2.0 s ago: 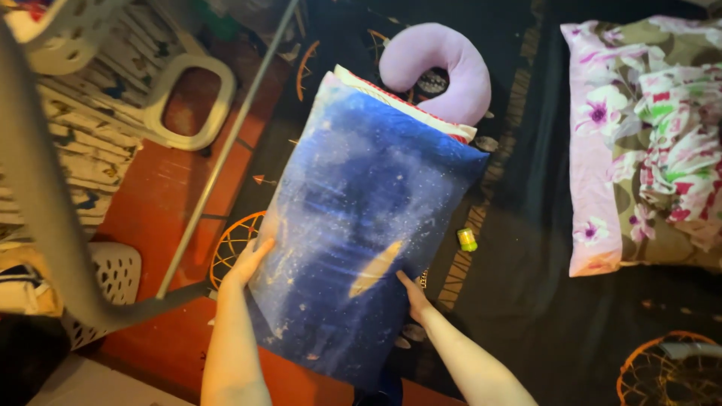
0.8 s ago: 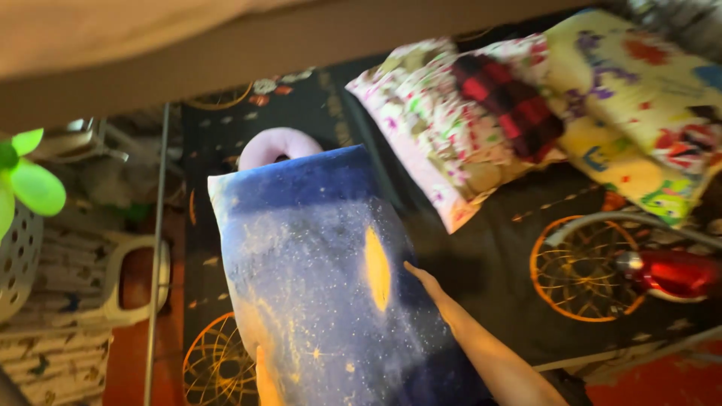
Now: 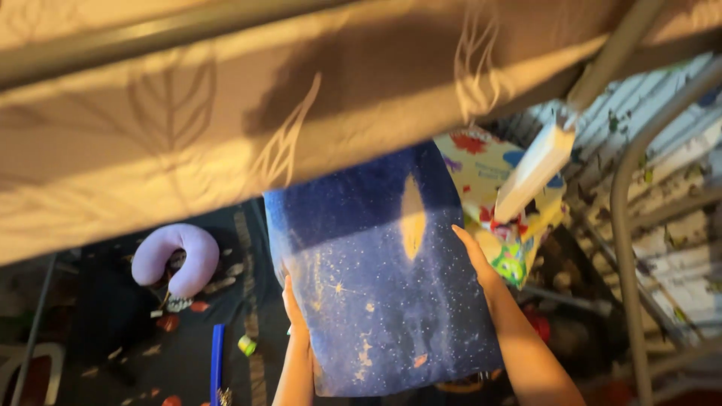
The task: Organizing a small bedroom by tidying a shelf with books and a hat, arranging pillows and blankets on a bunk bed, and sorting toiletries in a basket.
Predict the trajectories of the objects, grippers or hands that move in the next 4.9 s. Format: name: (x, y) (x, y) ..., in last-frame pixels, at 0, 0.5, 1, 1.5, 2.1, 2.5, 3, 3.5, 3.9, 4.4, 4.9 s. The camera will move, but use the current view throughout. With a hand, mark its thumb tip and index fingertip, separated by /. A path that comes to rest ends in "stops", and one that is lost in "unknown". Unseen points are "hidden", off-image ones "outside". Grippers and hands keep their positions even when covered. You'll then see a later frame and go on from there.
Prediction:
blue galaxy pillow stacked with white leaf-print pillow: (381, 276) (409, 231) (433, 226) (441, 176) (451, 167) stops
lilac neck pillow: (178, 250) (178, 250) (178, 250) (178, 250) (178, 250) (178, 250) (178, 250) (178, 250) (178, 250) (178, 250) (258, 228)
black cat-shaped cushion: (113, 304) (113, 304) (113, 304) (113, 304) (113, 304) (113, 304) (113, 304) (113, 304) (113, 304) (113, 304) (215, 272)
left hand: (288, 278)/(309, 269) (341, 215)/(339, 209) (387, 232)/(367, 212) (394, 251)/(382, 237) (359, 337)/(348, 327) (339, 362)/(332, 353) (277, 329)/(273, 327) (238, 313)/(234, 312) (228, 307)/(224, 318) (237, 302)/(240, 312) (242, 306)/(242, 315)
right hand: (453, 227)/(437, 234) (445, 150)/(445, 141) (407, 217)/(404, 195) (433, 213)/(436, 181) (379, 307)/(368, 290) (370, 335)/(363, 324) (307, 299)/(304, 291) (261, 277)/(259, 266) (261, 264)/(270, 257) (270, 234)/(278, 244) (276, 255)/(279, 257)

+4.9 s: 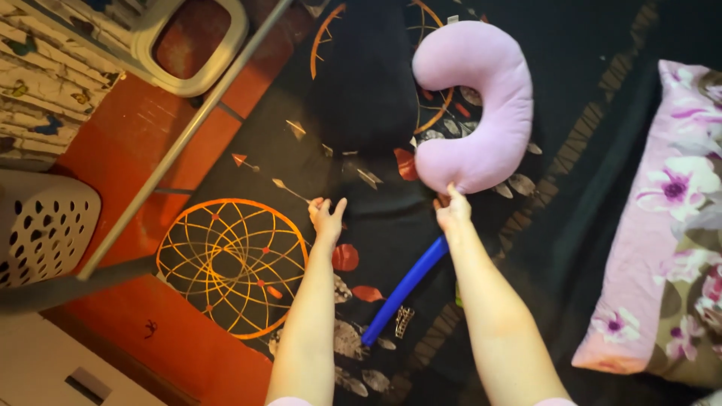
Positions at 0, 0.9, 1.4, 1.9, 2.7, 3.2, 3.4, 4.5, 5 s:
lilac neck pillow: (487, 104) outside outside outside outside outside outside outside outside
black cat-shaped cushion: (363, 88) outside outside outside outside outside outside outside outside
left hand: (344, 200)/(330, 200) (274, 371)/(265, 350) outside outside outside outside outside outside outside
right hand: (451, 182)/(450, 181) outside outside outside outside outside outside outside outside

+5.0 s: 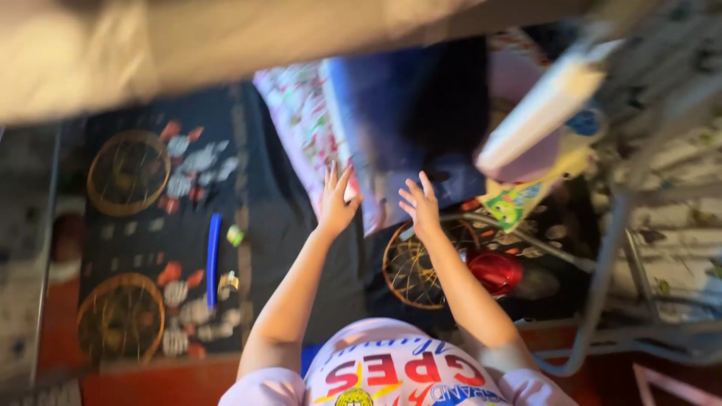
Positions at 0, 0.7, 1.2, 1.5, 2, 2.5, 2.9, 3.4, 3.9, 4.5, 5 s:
long blue stick: (213, 261) (213, 261) (213, 261) (213, 261) (192, 222) (194, 236) (151, 271) outside outside outside outside
small green and yellow bottle: (235, 235) (235, 235) (235, 235) (235, 235) (235, 235) (203, 229) (195, 272) outside outside outside outside
left hand: (362, 199)/(349, 166) (318, 311)/(309, 303) (299, 308)/(297, 305) (290, 277)/(284, 275) (287, 257)/(278, 253) (287, 260)/(288, 261) (281, 290)/(283, 293) (182, 330)/(186, 333) outside outside outside
right hand: (412, 185)/(421, 175) (360, 261)/(360, 253) (319, 282)/(317, 271) (305, 266)/(299, 257) (292, 248)/(289, 245) (278, 235)/(270, 222) (279, 280)/(277, 266) (152, 329)/(148, 312) outside/(54, 401) outside outside

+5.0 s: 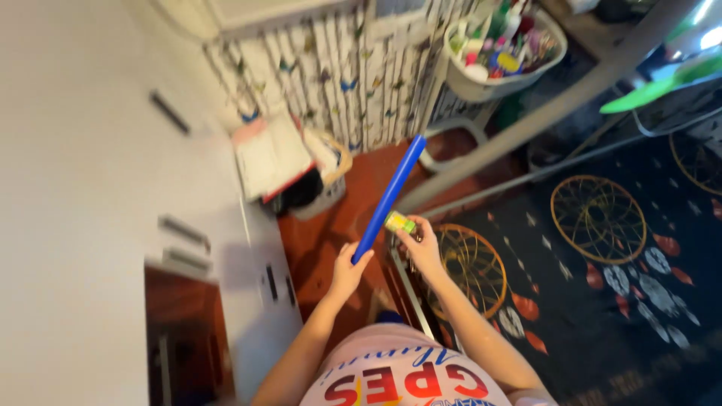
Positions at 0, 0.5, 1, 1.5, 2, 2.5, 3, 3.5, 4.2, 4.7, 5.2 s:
long blue stick: (389, 200) (391, 136) (405, 79) (454, 25) outside outside (561, 7) (571, 13) outside (570, 8) (551, 79)
small green and yellow bottle: (400, 223) (403, 165) (410, 119) (441, 77) (481, 39) (513, 28) (537, 27) (547, 35) (555, 29) (551, 25) (528, 28)
gold hair claw clip: hidden hidden hidden hidden hidden hidden hidden hidden hidden (544, 51) (525, 53)
left hand: (371, 253)/(366, 244) (372, 178)/(370, 172) (378, 114)/(375, 92) (413, 45)/(417, 45) (468, 2)/outside outside (530, 19)/(533, 15) (540, 22)/(544, 17) (552, 8)/outside (538, 24)/(544, 6) (521, 20)/(531, 8)
right hand: (399, 232)/(406, 220) (399, 154)/(407, 149) (406, 93)/(415, 94) (437, 40)/(447, 44) (487, 1)/(493, 7) outside/(530, 0) outside/(554, 4) (558, 6)/(565, 17) (563, 2)/(572, 11) (553, 4)/(568, 6) (532, 5)/(547, 3)

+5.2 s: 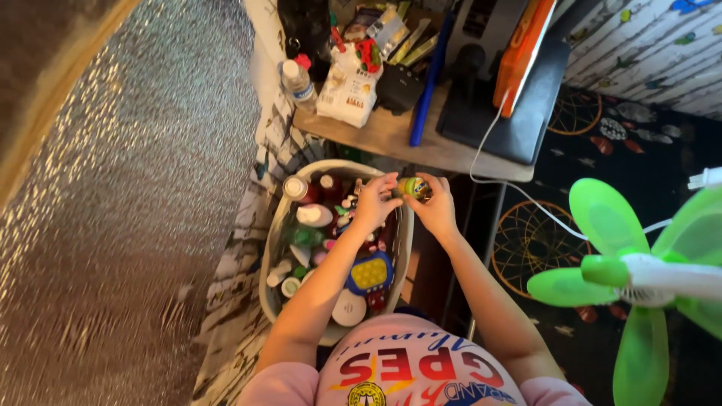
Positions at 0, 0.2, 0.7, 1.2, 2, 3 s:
small green and yellow bottle: (411, 187) (405, 218) (385, 317) (343, 371) (310, 376) (313, 366)
gold hair claw clip: (423, 192) (418, 223) (394, 333) (353, 381) hidden (311, 381)
left hand: (401, 202)/(396, 175) (402, 235)/(402, 204) (380, 321)/(387, 296) (328, 371)/(332, 347) (301, 389)/(301, 363) (308, 381)/(311, 369)
right hand: (406, 197)/(419, 175) (402, 231)/(412, 205) (374, 337)/(390, 311) (337, 391)/(348, 362) (302, 395)/(314, 361) (311, 403)/(315, 383)

